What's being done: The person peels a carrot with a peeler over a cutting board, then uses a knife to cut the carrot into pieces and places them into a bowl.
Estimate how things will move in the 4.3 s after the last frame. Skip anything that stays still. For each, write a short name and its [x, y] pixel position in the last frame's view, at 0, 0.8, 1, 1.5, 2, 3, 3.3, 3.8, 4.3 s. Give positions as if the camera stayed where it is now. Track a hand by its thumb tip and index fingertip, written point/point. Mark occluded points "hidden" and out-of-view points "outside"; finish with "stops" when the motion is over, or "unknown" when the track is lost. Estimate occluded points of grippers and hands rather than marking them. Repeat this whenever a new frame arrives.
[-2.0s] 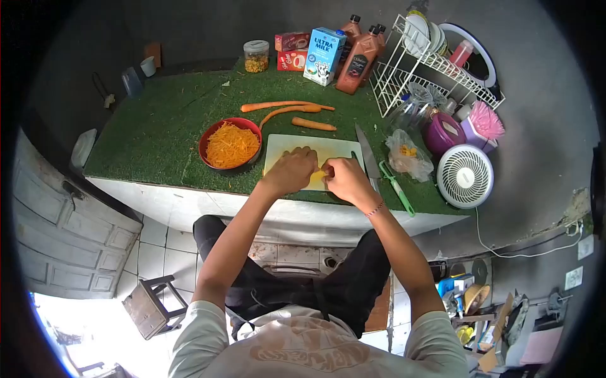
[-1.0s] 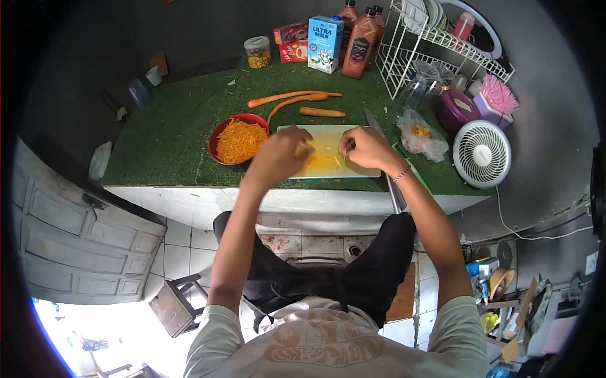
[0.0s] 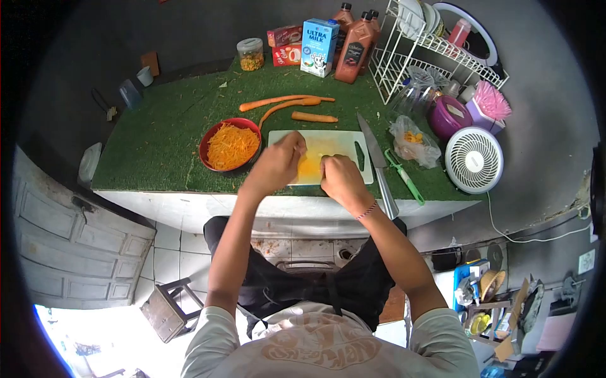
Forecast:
left hand: [300, 148]/[299, 146] [288, 169]/[289, 161] [324, 180]/[322, 168] [330, 175]/[321, 172] [292, 151]/[285, 144] [265, 179]/[262, 171] [261, 173]/[263, 166] [263, 174]/[264, 168] [267, 181]/[265, 178]
right hand: [327, 176]/[326, 171] [309, 139]/[312, 140] [257, 134]/[257, 135] [301, 122]/[300, 115] [333, 165]/[334, 159] [304, 173]/[305, 170] [312, 170]/[313, 170] [405, 165]/[414, 157] [362, 191]/[363, 189]

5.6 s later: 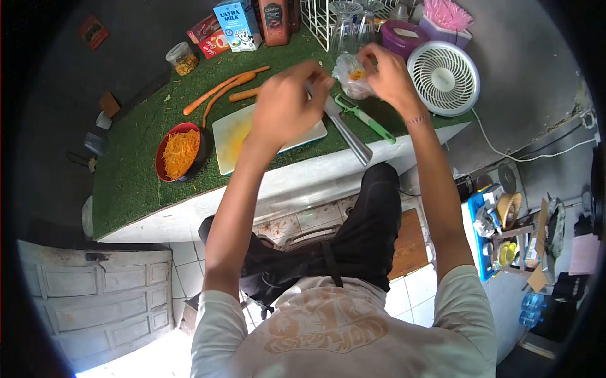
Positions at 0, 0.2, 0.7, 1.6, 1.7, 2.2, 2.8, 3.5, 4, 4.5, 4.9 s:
short thick carrot: [246, 94] [246, 94] [248, 103] [251, 119] [251, 122] [242, 133] [237, 139] [235, 140] [236, 143] [240, 135] [238, 137]
green vegetable peeler: [365, 118] [365, 118] [358, 113] [363, 109] [334, 109] [257, 145] [257, 121] [266, 106] [260, 129] [253, 148] [262, 130]
left hand: [328, 84]/[320, 79] [351, 71]/[353, 63] [262, 88]/[262, 78] [255, 134]/[246, 124] [252, 146]/[245, 132] [250, 155]/[238, 151] [244, 157]/[236, 152] [240, 159]/[231, 156] [239, 157]/[230, 150] [239, 158]/[227, 156] [240, 157]/[225, 163]
right hand: [365, 62]/[364, 54] [386, 80]/[387, 64] [369, 127]/[375, 112] [369, 124]/[374, 115] [343, 126]/[349, 125] [270, 151]/[278, 146] [264, 125]/[279, 128] [272, 110]/[288, 114] [269, 133]/[284, 135] [261, 155]/[273, 154] [271, 133]/[285, 138]

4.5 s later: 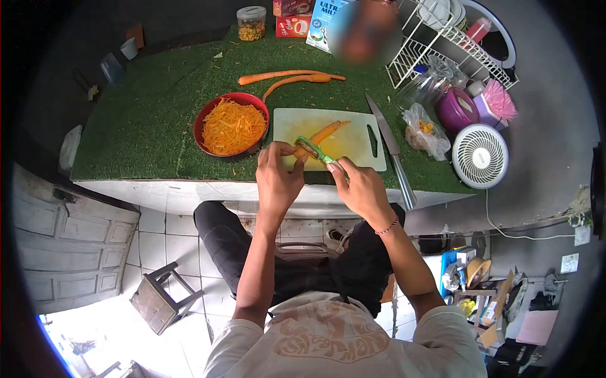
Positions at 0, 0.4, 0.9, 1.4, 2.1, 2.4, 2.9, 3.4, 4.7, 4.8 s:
green vegetable peeler: [324, 157] [334, 142] [356, 122] [356, 130] [349, 125] [352, 124] [341, 137] [326, 147] [343, 118] [345, 119]
left hand: [301, 160]/[291, 153] [302, 159]/[286, 160] [304, 161]/[293, 165] [302, 157]/[300, 148] [304, 157]/[298, 152] [302, 158]/[297, 153] [304, 154]/[294, 148] [301, 158]/[295, 151] [300, 161]/[294, 158] [300, 159]/[293, 156]
right hand: [330, 167]/[340, 171] [343, 149]/[352, 159] [359, 130]/[365, 139] [362, 139]/[367, 143] [354, 133]/[359, 141] [358, 131]/[362, 140] [346, 144]/[353, 153] [337, 157]/[344, 162] [349, 126]/[353, 132] [351, 128]/[355, 134]

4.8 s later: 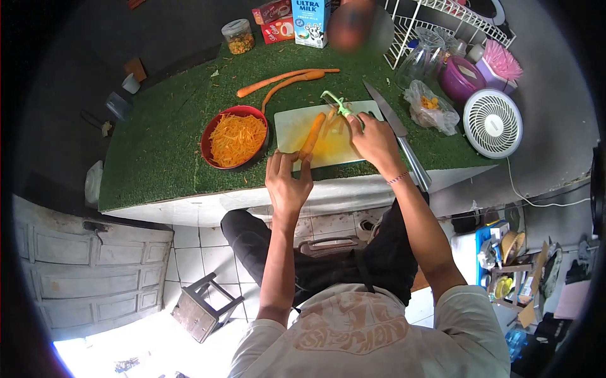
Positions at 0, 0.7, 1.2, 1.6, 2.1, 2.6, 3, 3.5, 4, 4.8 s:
green vegetable peeler: [343, 111] [333, 142] [347, 124] [352, 119] [326, 152] [330, 149] [336, 126] [343, 108] [327, 152] [347, 112]
left hand: [304, 157]/[297, 156] [306, 156]/[299, 149] [311, 161]/[311, 156] [306, 160]/[305, 152] [304, 156]/[300, 149] [306, 158]/[300, 151] [305, 158]/[301, 151] [307, 158]/[301, 152] stops
right hand: [349, 118]/[357, 123] [340, 148]/[349, 152] [354, 128]/[364, 133] [358, 123]/[366, 130] [334, 160]/[341, 161] [338, 156]/[349, 161] [342, 133]/[351, 137] [350, 114]/[357, 120] [334, 158]/[346, 164] [354, 119]/[363, 126]

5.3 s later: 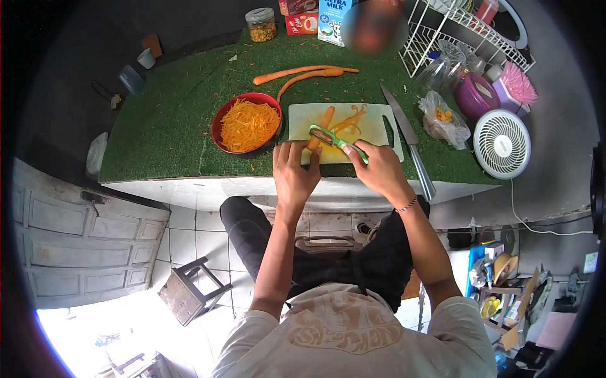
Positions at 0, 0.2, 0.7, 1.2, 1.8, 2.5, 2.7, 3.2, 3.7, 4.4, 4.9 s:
green vegetable peeler: [340, 143] [334, 149] [352, 122] [351, 125] [349, 130] [343, 144] [347, 137] [362, 116] [340, 143] [358, 120] [340, 143]
right hand: [346, 150]/[355, 156] [343, 155]/[353, 159] [358, 129]/[368, 136] [358, 134]/[365, 141] [356, 139]/[366, 147] [351, 149]/[359, 154] [353, 145]/[363, 153] [368, 122]/[377, 131] [348, 150]/[356, 153] [364, 131]/[372, 138] [346, 150]/[357, 155]

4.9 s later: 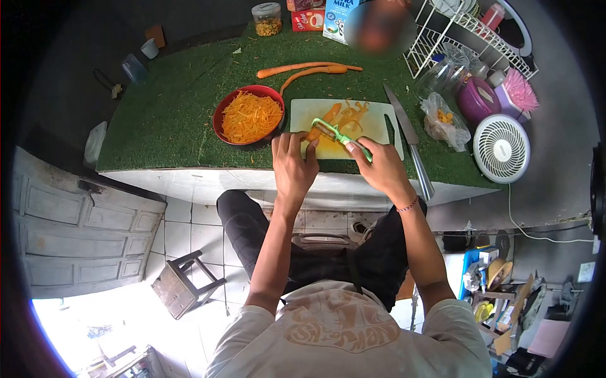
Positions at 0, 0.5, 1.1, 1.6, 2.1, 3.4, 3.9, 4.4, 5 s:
green vegetable peeler: [342, 139] [357, 119] [338, 144] [356, 118] [365, 114] [365, 112] [337, 142] [353, 122] [366, 112]
right hand: [348, 146]/[357, 152] [362, 128]/[370, 136] [344, 151]/[355, 156] [362, 126]/[371, 136] [368, 121]/[376, 129] [368, 119]/[378, 128] [342, 149]/[353, 156] [357, 131]/[367, 138] [372, 121]/[378, 129]

